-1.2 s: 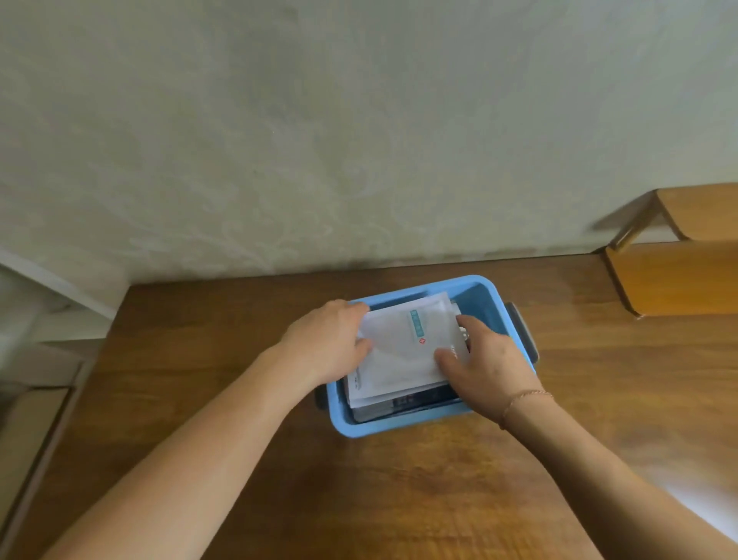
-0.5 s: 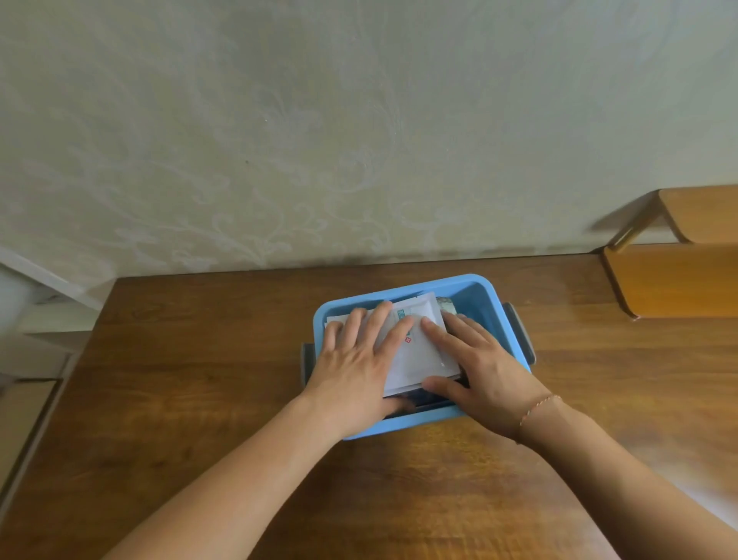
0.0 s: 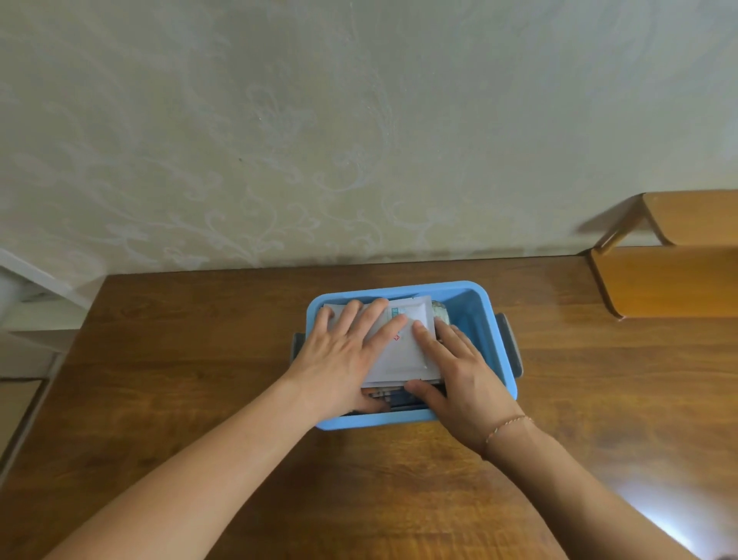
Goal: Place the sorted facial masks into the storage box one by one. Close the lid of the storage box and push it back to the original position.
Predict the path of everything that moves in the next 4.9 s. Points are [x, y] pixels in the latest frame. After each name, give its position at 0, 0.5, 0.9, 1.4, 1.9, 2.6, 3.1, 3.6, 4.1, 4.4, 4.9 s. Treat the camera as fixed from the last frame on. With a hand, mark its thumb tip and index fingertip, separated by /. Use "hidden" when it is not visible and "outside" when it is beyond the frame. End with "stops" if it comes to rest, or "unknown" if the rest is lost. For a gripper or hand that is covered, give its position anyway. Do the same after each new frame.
stack of white facial mask packets: [382, 344] [382, 339] [382, 338] [397, 335] [397, 335] [397, 335] [397, 335] [397, 335] hidden hidden hidden
blue plastic storage box: [408, 354] [407, 354] [407, 354] [407, 354] [432, 358] [378, 344] [378, 344] [378, 344] [378, 344] hidden hidden
white box lid with grey handle: hidden hidden hidden hidden hidden outside outside outside [433, 353] [441, 353] [440, 356]
left hand: [395, 397]/[404, 308] [395, 395]/[420, 311] [374, 380]/[423, 312] [344, 430]/[311, 316] [375, 438]/[341, 337] outside/[718, 532] outside [603, 365]/[584, 343] [341, 384]/[327, 353] [349, 371]/[341, 344] [348, 364]/[329, 346]
right hand: [406, 378]/[418, 312] [410, 377]/[412, 310] [411, 375]/[416, 310] [500, 350]/[512, 316] [525, 363]/[520, 349] outside outside outside [515, 350]/[526, 317] [520, 356]/[533, 327] [521, 362]/[542, 335]

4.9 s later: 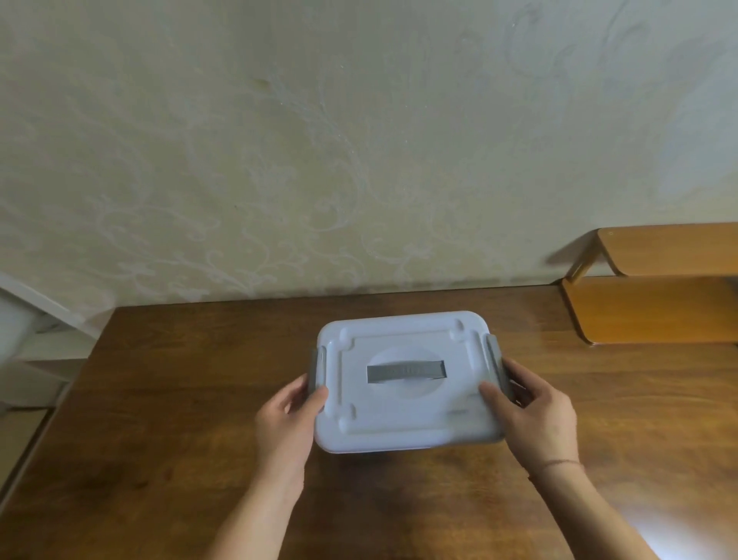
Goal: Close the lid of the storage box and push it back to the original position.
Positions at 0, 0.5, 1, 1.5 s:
white box lid with grey handle: [408, 380] [405, 381] [404, 360] [394, 291]
left hand: [325, 388]/[309, 371] [330, 390]/[307, 369] [350, 422]/[312, 373] [344, 338]/[315, 299]
right hand: [482, 385]/[504, 360] [484, 384]/[493, 362] [464, 420]/[492, 352] [440, 334]/[474, 291]

